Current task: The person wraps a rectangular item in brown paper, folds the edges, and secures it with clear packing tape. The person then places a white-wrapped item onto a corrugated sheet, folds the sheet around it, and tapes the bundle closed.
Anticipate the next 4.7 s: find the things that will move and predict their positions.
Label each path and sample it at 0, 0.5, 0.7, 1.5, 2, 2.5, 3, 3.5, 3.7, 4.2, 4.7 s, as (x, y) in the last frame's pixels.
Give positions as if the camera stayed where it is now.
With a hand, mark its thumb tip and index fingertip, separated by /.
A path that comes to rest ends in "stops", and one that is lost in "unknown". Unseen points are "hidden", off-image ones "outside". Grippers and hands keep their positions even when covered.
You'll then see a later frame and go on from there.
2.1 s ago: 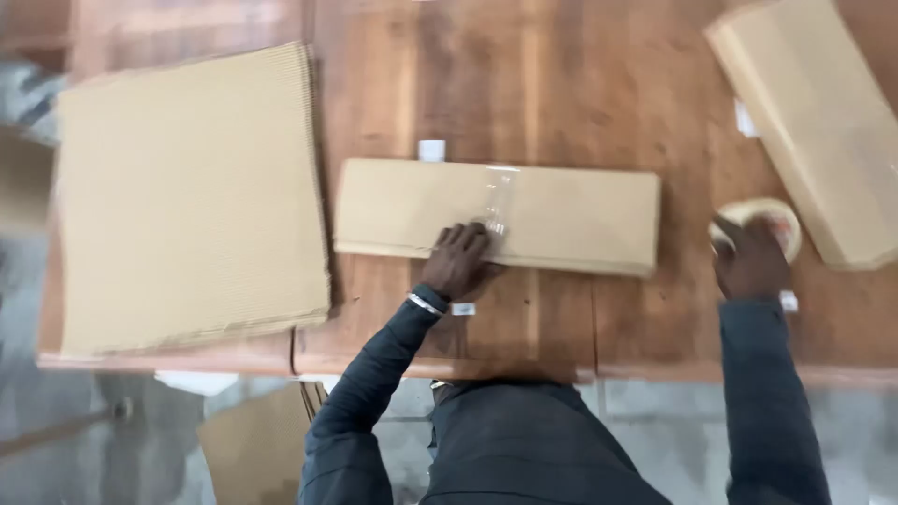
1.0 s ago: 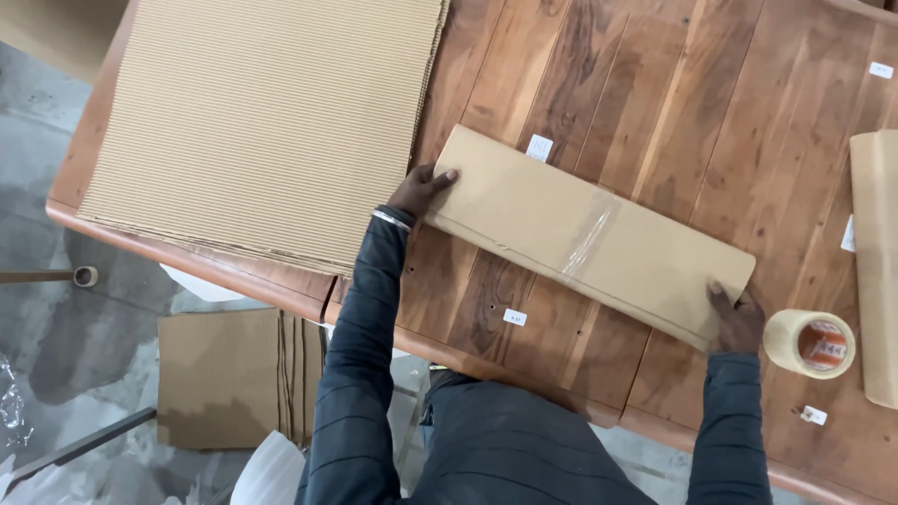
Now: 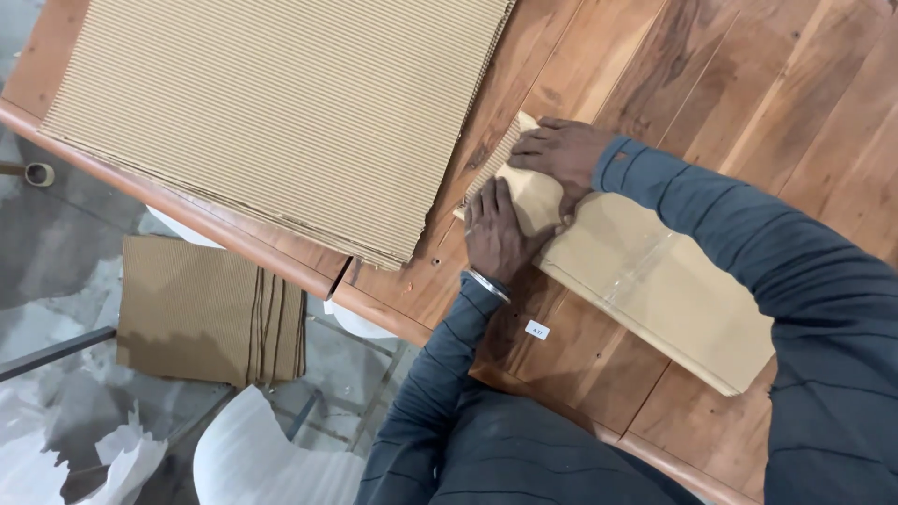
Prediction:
brown paper-wrapped rectangular package: (638, 264) (645, 272) (648, 273) (640, 286) (647, 279) (644, 270) (651, 276) (646, 290) (637, 283) (622, 280) (823, 279)
left hand: (560, 224)/(497, 177) (562, 221)/(524, 178) (568, 222)/(527, 186) (563, 220)/(530, 185) (566, 219)/(532, 184) (553, 233)/(495, 205) (543, 221)/(525, 179) (539, 222)/(523, 164) (532, 220)/(518, 164) (525, 218)/(518, 168) (606, 277)/(582, 242)
right hand: (570, 222)/(510, 160) (570, 214)/(528, 171) (571, 217)/(531, 171) (531, 162)/(536, 153) (534, 165)/(545, 168) (532, 156)/(541, 162) (530, 158)/(527, 128) (538, 182)/(565, 128) (660, 271)/(708, 257) (720, 336)/(728, 328) outside

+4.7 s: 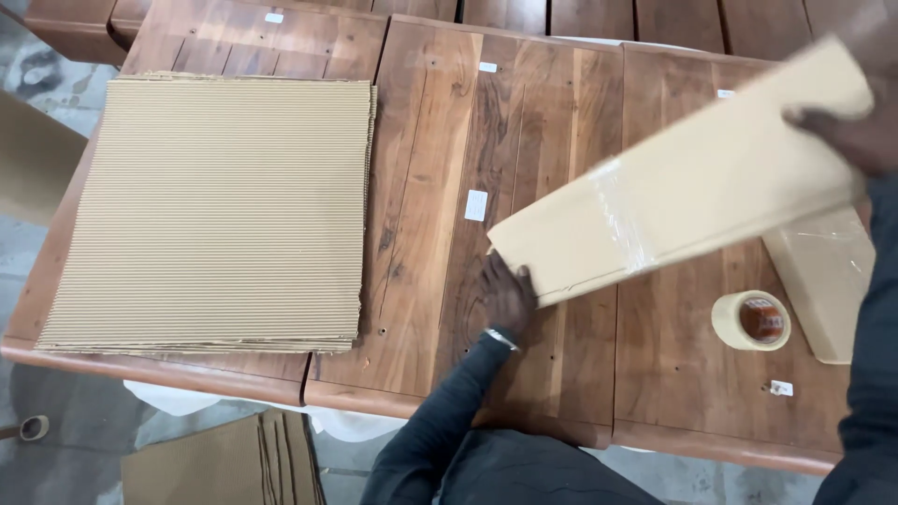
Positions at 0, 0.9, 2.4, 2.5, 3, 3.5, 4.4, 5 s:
brown paper-wrapped rectangular package: (659, 194) (676, 220) (655, 183) (672, 184) (680, 153) (679, 142) (649, 137) (624, 161)
left hand: (523, 267)/(493, 249) (648, 129)/(610, 51) (587, 141)/(592, 59) (602, 136)/(604, 66) (630, 122)/(631, 76) (625, 88)/(607, 72) (593, 48)/outside (585, 50)/(634, 20)
right hand: (816, 118)/(866, 116) (787, 189)/(878, 95) (622, 180)/(694, 129) (619, 180)/(679, 117) (627, 149)/(659, 94) (721, 99)/(847, 68) (767, 47)/(740, 63) (720, 68)/(711, 46)

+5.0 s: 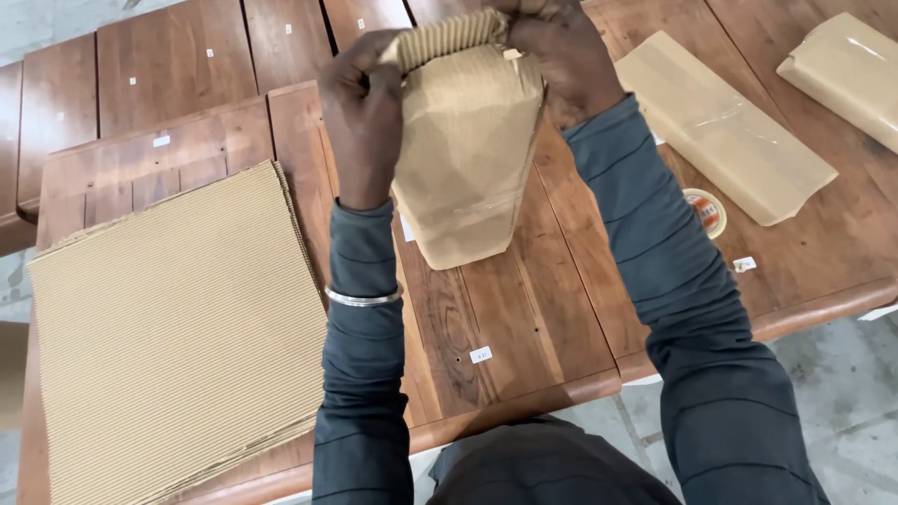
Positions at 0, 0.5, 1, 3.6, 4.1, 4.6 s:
brown paper-wrapped rectangular package: (463, 147) (468, 159) (489, 153) (437, 200) stops
roll of clear packing tape: (702, 215) (702, 215) (702, 215) (415, 14) (395, 11) (503, 47)
left hand: (388, 72)/(411, 34) (392, 99)/(425, 72) (463, 108)/(452, 77) unknown
right hand: (502, 40)/(482, 27) (494, 83)/(490, 43) (489, 85)/(499, 66) (417, 45)/(402, 4) (403, 39)/outside (581, 65)/(497, 1)

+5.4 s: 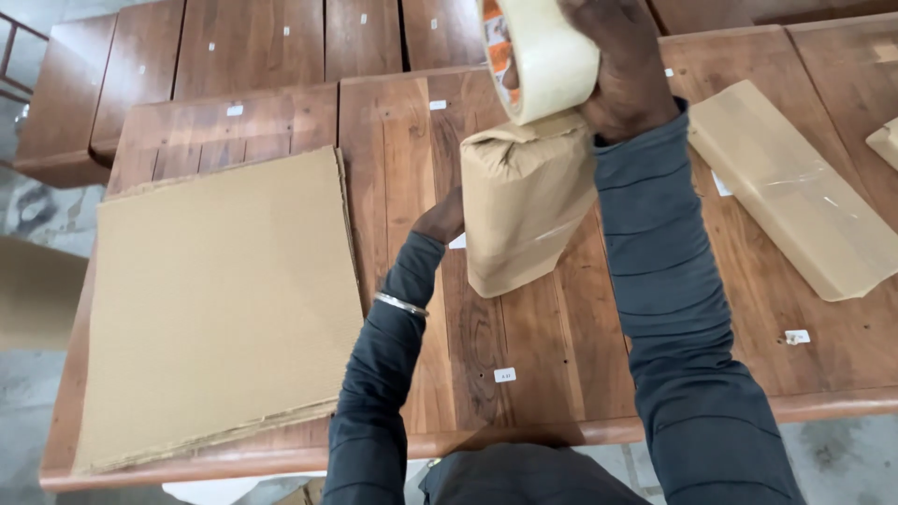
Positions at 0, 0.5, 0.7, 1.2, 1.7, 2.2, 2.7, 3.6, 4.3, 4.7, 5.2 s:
brown paper-wrapped rectangular package: (522, 203) (522, 191) (524, 188) (546, 176) (573, 152) (587, 172) (618, 185) (539, 314) (602, 203) (580, 212) (579, 211)
roll of clear packing tape: (537, 56) (531, 44) (525, 36) (546, 22) (565, 220) (542, 296) (547, 297) hidden hidden hidden hidden
left hand: (491, 199)/(498, 179) (453, 133)/(490, 131) (451, 138)/(474, 116) (535, 120)/(530, 106) (542, 94)/(527, 70) (615, 117)/(568, 84) (637, 212)/(629, 102) (490, 198)/(506, 183) (553, 198)/(500, 108) (559, 220)/(507, 136) (583, 220)/(533, 138)
right hand: (574, 17)/outside (518, 48)/(524, 6) outside outside (601, 230)/(610, 200) (534, 279)/(534, 276) (536, 270)/(533, 267) (547, 244)/(536, 228) (510, 163)/(490, 153) (510, 216)/(501, 196) (518, 217)/(499, 197)

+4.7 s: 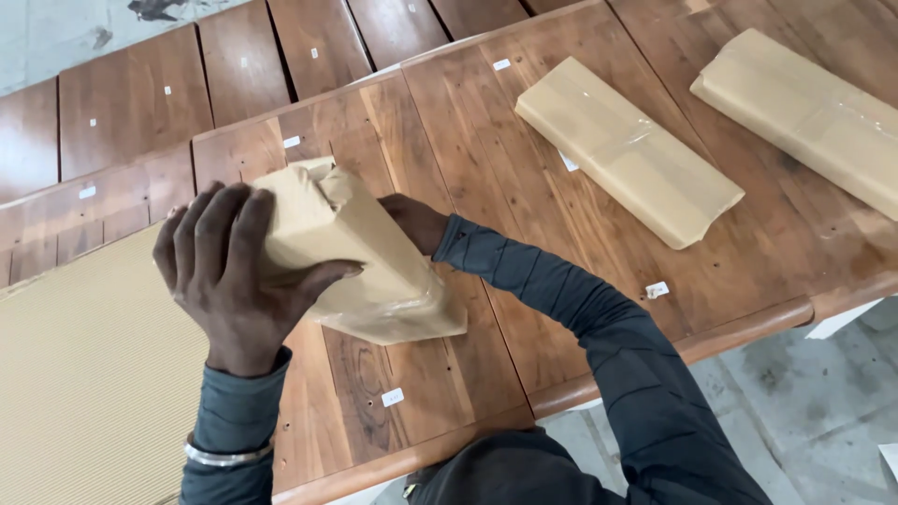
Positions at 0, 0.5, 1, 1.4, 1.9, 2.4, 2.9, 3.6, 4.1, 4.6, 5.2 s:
brown paper-wrapped rectangular package: (358, 260) (363, 262) (400, 255) (428, 247) (410, 255) (338, 214) (378, 263) (365, 266) (368, 259) (374, 259) (363, 269)
roll of clear packing tape: hidden hidden hidden (287, 118) (225, 256) (284, 245) (457, 360) (458, 351) (506, 365) (498, 350) (468, 284)
left hand: (356, 267)/(261, 199) (375, 262)/(288, 195) (322, 253)/(294, 192) (311, 275)/(285, 219) (275, 251)/(231, 214) (188, 193)/(148, 165) (248, 214)/(236, 211) (421, 373)/(416, 307) (467, 334)/(465, 323) (477, 341)/(468, 329) (401, 389)/(376, 367)
right hand: (373, 250)/(357, 232) (383, 248)/(363, 231) (396, 199)/(374, 197) (250, 108)/(247, 78) (247, 223)/(240, 210) (291, 255)/(290, 239) (433, 342)/(439, 345) (432, 336)/(442, 334) (477, 348)/(484, 338) (463, 359)/(472, 353) (449, 293)/(450, 286)

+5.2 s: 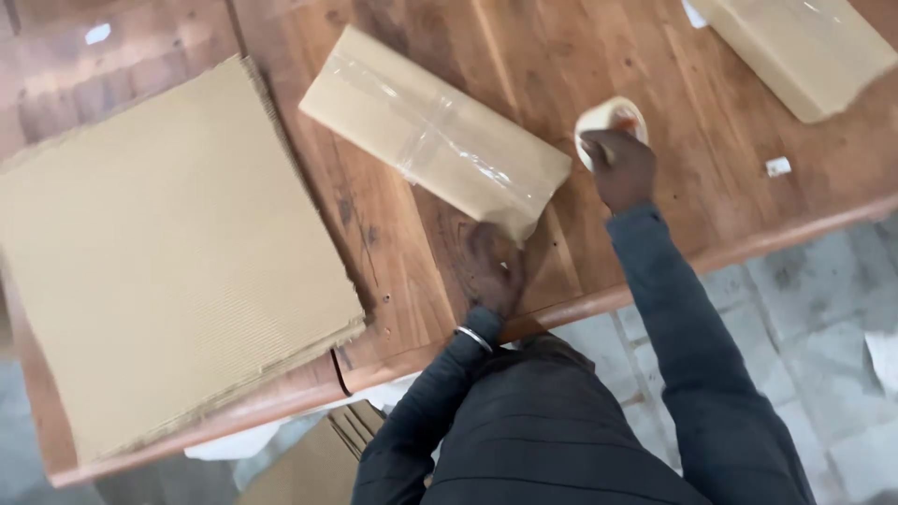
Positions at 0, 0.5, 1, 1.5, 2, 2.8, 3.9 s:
brown paper-wrapped rectangular package: (435, 136) (436, 133) (453, 113) (518, 109) stops
roll of clear packing tape: (612, 132) (571, 163) (593, 167) (507, 312) outside (241, 479) (91, 498)
stack of large tan corrugated sheets: (168, 252) (168, 252) (168, 252) (168, 252) (168, 252) (184, 231) (263, 220)
left hand: (519, 248)/(494, 225) (498, 228)/(448, 210) (491, 238)/(444, 214) (492, 296)/(497, 282) outside (175, 426)/(143, 432) (61, 436)/(67, 436)
right hand: (585, 144)/(586, 135) (551, 177)/(548, 168) (568, 184)/(563, 179) (524, 334)/(524, 318) outside (236, 341)/(218, 293) (370, 191)/(366, 189)

